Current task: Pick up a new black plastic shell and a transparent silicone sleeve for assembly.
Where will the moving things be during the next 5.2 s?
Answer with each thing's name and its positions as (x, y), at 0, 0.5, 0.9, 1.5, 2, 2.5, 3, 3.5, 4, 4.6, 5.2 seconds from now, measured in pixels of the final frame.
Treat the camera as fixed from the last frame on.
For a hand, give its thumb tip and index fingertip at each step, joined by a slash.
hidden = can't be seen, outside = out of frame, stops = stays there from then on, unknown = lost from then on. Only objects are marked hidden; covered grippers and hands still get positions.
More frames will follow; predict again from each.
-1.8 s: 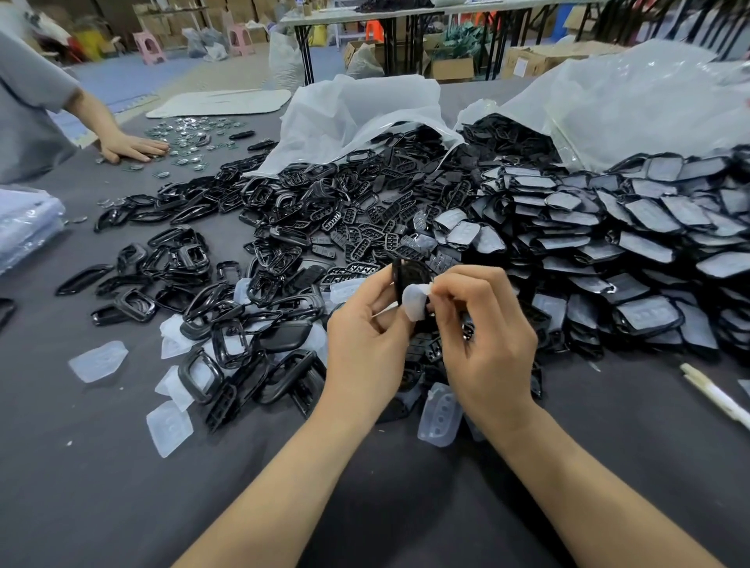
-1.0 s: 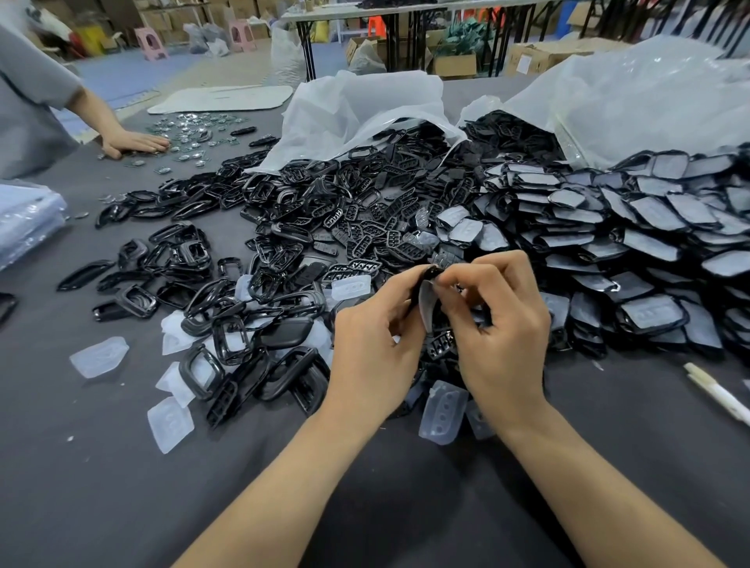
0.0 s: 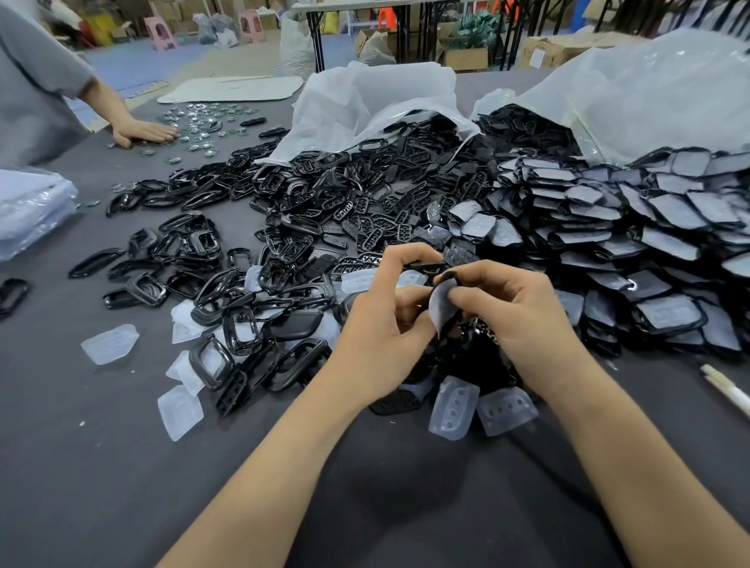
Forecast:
black plastic key shell: (445, 300) (442, 297) (441, 302) (443, 304) (434, 306) (437, 307) (426, 309) (425, 310) (430, 303) (437, 289) (437, 291)
transparent silicone sleeve: (442, 305) (442, 297) (442, 302) (444, 305) (434, 307) (437, 308) (426, 312) (422, 318) (431, 308) (439, 289) (438, 292)
left hand: (453, 296)/(443, 264) (433, 282)/(426, 288) (427, 289)/(429, 284) (426, 297)/(433, 291) (409, 306)/(426, 296) (420, 299)/(436, 295) (418, 302)/(421, 301) (417, 306)/(419, 305) (428, 296)/(431, 299) (435, 296)/(437, 279) (416, 286)/(430, 295)
right hand: (446, 290)/(436, 282) (450, 285)/(449, 285) (450, 282)/(447, 291) (452, 275)/(450, 285) (448, 279)/(446, 288) (448, 278)/(446, 288) (436, 280)/(439, 287) (428, 288)/(430, 295) (442, 278)/(439, 285) (462, 269)/(456, 270) (458, 271)/(453, 269)

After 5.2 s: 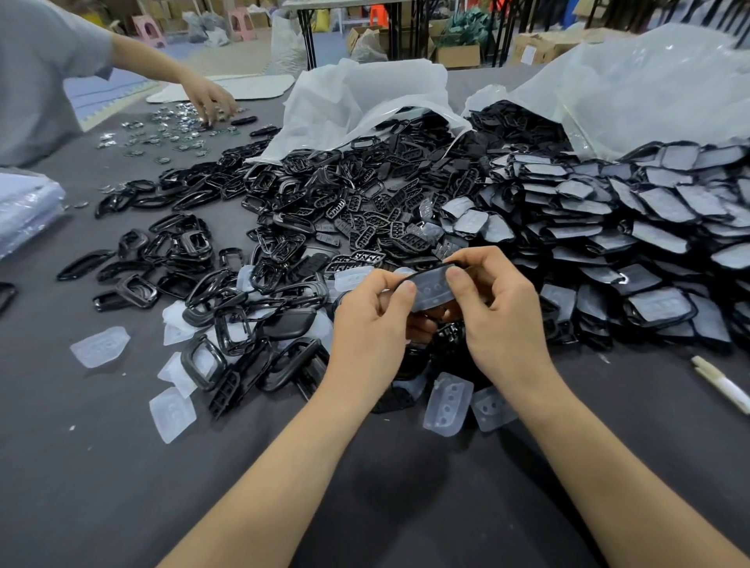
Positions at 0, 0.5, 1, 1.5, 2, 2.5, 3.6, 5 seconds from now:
black plastic key shell: (429, 287) (427, 291) (430, 301) (424, 284) (437, 286) (438, 301) (434, 311) (440, 296)
transparent silicone sleeve: (430, 288) (427, 290) (431, 302) (425, 282) (439, 285) (438, 301) (429, 318) (441, 297)
left hand: (408, 282)/(422, 291) (435, 295)/(453, 264) (439, 306)/(448, 318) (430, 291)/(445, 301) (450, 295)/(460, 301) (452, 307)/(456, 326) (434, 305)/(432, 306) (427, 293)/(446, 295)
right hand: (449, 266)/(444, 265) (448, 269)/(440, 263) (442, 275)/(431, 276) (440, 278)/(458, 308) (453, 269)/(452, 305) (445, 264)/(444, 311) (432, 275)/(441, 315) (450, 260)/(454, 308)

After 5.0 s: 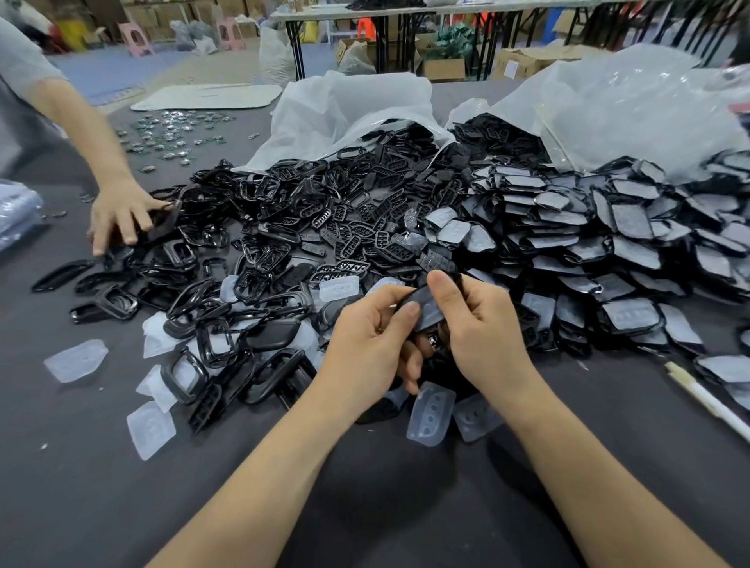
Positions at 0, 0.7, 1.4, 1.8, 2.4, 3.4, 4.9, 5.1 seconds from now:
black plastic key shell: (424, 307) (422, 306) (419, 305) (412, 306) (410, 302) (426, 308) (397, 316) (398, 316)
transparent silicone sleeve: (425, 308) (422, 307) (419, 306) (412, 308) (410, 302) (429, 308) (397, 318) (398, 318)
left hand: (411, 304)/(430, 305) (403, 302)/(421, 311) (414, 314)/(424, 296) (422, 313)/(428, 310) (416, 309)/(422, 306) (412, 307)/(429, 313) (396, 308)/(391, 311) (402, 306)/(391, 313)
right hand: (433, 271)/(438, 318) (430, 278)/(427, 288) (435, 281)/(432, 286) (428, 280)/(421, 286) (422, 306)/(417, 289) (439, 281)/(430, 287) (409, 301)/(406, 303) (410, 302)/(407, 303)

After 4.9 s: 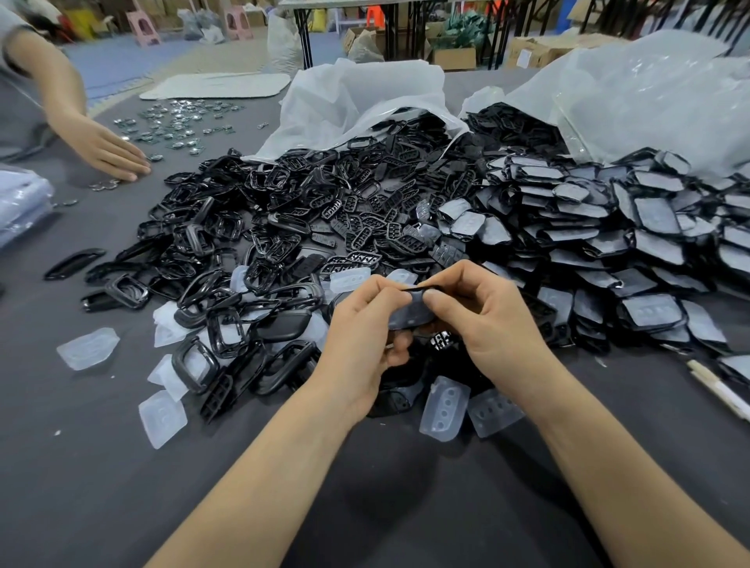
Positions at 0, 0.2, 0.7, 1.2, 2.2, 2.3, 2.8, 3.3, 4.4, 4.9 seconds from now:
black plastic key shell: (411, 308) (412, 308) (411, 311) (414, 312) (420, 306) (419, 307) (421, 309) (427, 308) (426, 307) (424, 298)
transparent silicone sleeve: (411, 310) (412, 311) (411, 315) (414, 314) (420, 308) (419, 309) (421, 312) (429, 309) (430, 307) (426, 298)
left hand: (409, 300)/(406, 303) (416, 299)/(406, 305) (415, 298)/(406, 303) (402, 304)/(409, 311) (403, 297)/(425, 302) (403, 297)/(429, 302) (404, 301)/(424, 306) (418, 301)/(437, 300) (416, 298)/(433, 301) (405, 295)/(431, 288)
right hand: (424, 294)/(420, 296) (425, 294)/(421, 295) (422, 296)/(421, 297) (420, 296)/(427, 299) (428, 288)/(434, 293) (428, 289)/(433, 294) (424, 292)/(431, 297) (426, 297)/(434, 293) (447, 289)/(437, 290) (451, 272)/(430, 269)

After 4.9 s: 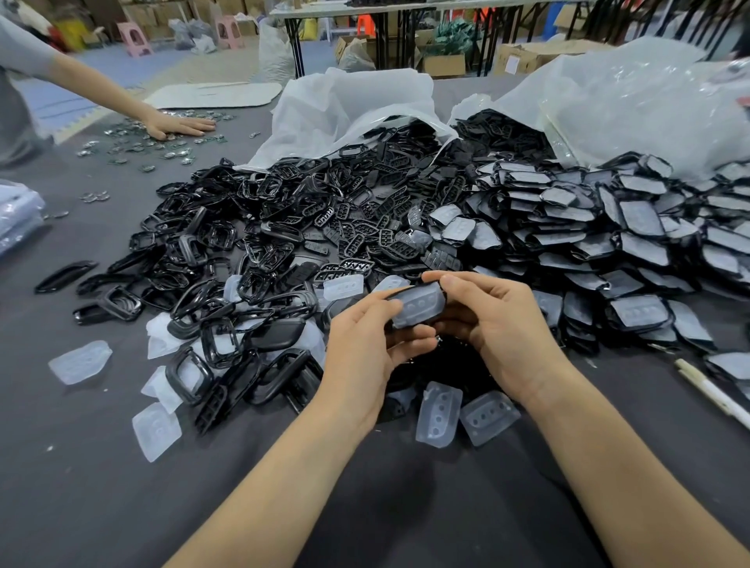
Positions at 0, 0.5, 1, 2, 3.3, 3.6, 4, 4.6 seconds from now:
black plastic key shell: (416, 305) (416, 308) (412, 315) (422, 305) (428, 313) (421, 308) (427, 290) (434, 275)
transparent silicone sleeve: (417, 305) (417, 308) (412, 315) (422, 305) (429, 313) (421, 302) (427, 288) hidden
left hand: (397, 301)/(422, 295) (406, 303)/(429, 291) (416, 317)/(425, 306) (406, 304)/(414, 290) (406, 309)/(423, 303) (422, 313)/(423, 295) (412, 311)/(428, 278) (415, 295)/(410, 245)
right hand: (442, 278)/(421, 276) (435, 290)/(432, 292) (432, 294)/(424, 299) (440, 289)/(439, 288) (445, 301)/(445, 293) (443, 293)/(438, 287) (450, 281)/(456, 264) (474, 268)/(470, 239)

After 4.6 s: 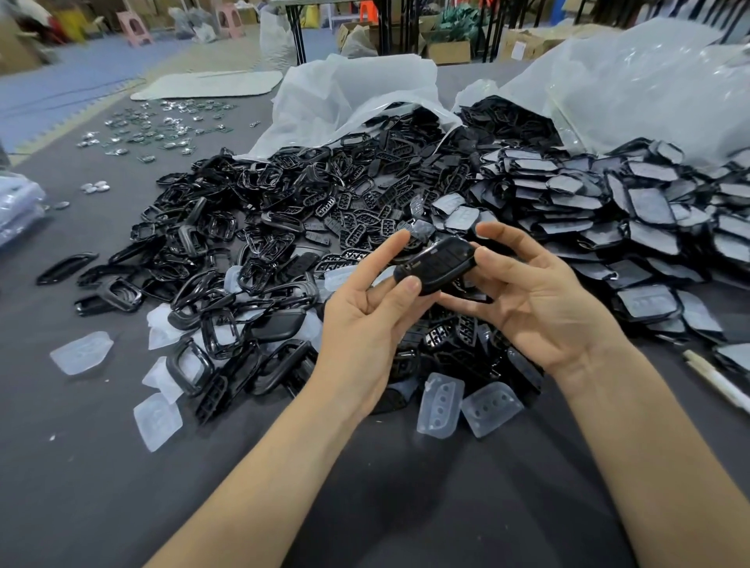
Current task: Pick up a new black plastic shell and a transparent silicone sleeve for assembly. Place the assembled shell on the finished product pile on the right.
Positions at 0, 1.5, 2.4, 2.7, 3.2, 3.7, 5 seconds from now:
black plastic key shell: (436, 265) (479, 289) (734, 241) hidden hidden hidden hidden
transparent silicone sleeve: hidden (473, 292) (734, 241) hidden hidden hidden hidden
transparent silicone sleeve: (394, 278) (394, 278) (394, 278) (408, 306) (403, 325) (401, 313) (455, 254)
left hand: (417, 285)/(412, 234) (444, 317)/(475, 296) (417, 337)/(441, 321) (397, 312)/(427, 298) (389, 315)/(415, 289) (404, 306)/(419, 292) (291, 283)/(290, 261)
right hand: (477, 258)/(474, 228) (474, 282)/(454, 268) (719, 245)/(721, 237) (448, 277)/(447, 266) (416, 300)/(411, 297) (423, 286)/(418, 288) (454, 267)/(459, 253)

